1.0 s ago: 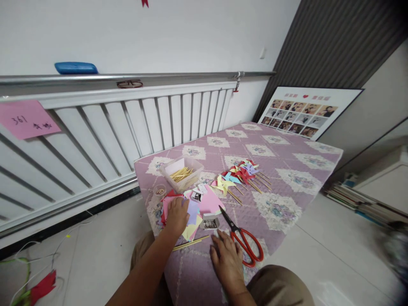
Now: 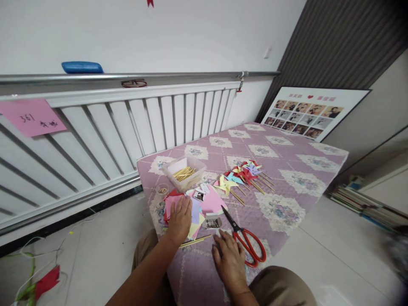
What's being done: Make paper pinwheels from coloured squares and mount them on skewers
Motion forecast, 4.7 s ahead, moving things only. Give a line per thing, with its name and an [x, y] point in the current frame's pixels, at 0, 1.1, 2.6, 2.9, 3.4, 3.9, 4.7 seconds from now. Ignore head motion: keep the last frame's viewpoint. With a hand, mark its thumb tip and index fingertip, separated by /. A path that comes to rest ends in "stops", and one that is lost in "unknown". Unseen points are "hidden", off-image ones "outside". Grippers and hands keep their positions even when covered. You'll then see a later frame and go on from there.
lavender paper square: [195, 212] [201, 208] [220, 249] [218, 246] [213, 239] [213, 238] [200, 231]
left hand: [188, 214]/[192, 201] [203, 229]/[207, 215] [211, 265]/[213, 238] [202, 245]/[192, 221] [209, 244]/[209, 237] [210, 241]/[209, 236] [198, 236]/[195, 231]
right hand: [217, 246]/[214, 237] [217, 245]/[214, 236] [223, 249]/[218, 243] [223, 245]/[219, 240] [220, 244]/[216, 240] [221, 244]/[221, 249] [241, 246]/[237, 238]

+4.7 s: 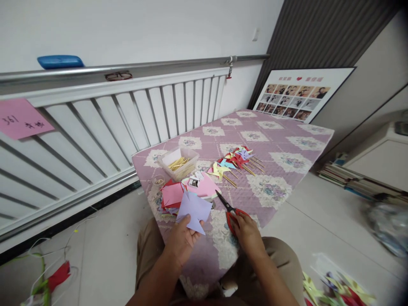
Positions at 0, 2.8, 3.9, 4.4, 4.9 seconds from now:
red-handled scissors: [233, 213] [215, 254] [216, 256] [216, 255] [235, 244]
left hand: [192, 215]/[190, 211] [187, 212]/[192, 209] [187, 212]/[192, 209] [187, 213]/[191, 209] [180, 212]/[184, 215]
right hand: [233, 221]/[230, 215] [216, 266]/[205, 253] [213, 268]/[204, 251] [214, 267]/[205, 251] [238, 253]/[224, 242]

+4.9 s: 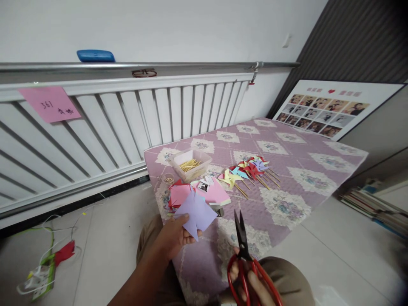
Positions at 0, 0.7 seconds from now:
lavender paper square: [196, 214] [207, 243]
red-handled scissors: [245, 260] [231, 248]
left hand: [190, 215]/[193, 218] [202, 233]/[204, 239]
right hand: [250, 271]/[233, 255] [220, 247]/[217, 232]

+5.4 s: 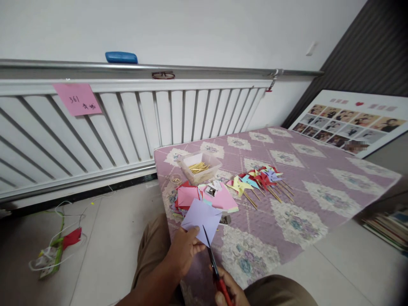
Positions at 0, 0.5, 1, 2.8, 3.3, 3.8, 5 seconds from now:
lavender paper square: [201, 220] [197, 228] [206, 253] [197, 220] [193, 214] [195, 217] [196, 217]
red-handled scissors: hidden hidden [230, 257] [229, 262] [221, 267] [213, 271] [213, 272]
left hand: [201, 227]/[198, 227] [192, 232]/[193, 232] unknown

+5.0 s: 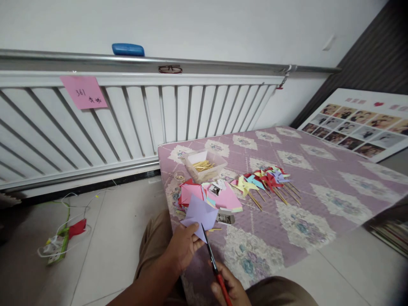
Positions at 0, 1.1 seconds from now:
lavender paper square: [200, 216] [206, 235]
red-handled scissors: [217, 272] [249, 259]
left hand: [201, 224]/[196, 220] [200, 241]/[203, 248]
right hand: [213, 281]/[203, 261] [241, 260]/[236, 245]

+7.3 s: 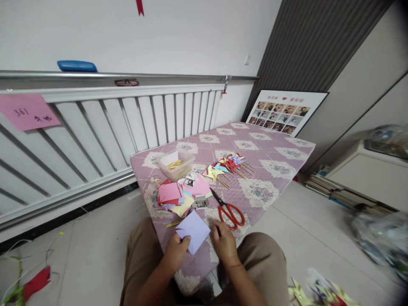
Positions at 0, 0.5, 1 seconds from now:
right hand: [216, 226]/[212, 224] [213, 229]/[209, 225] [208, 236]/[209, 228]

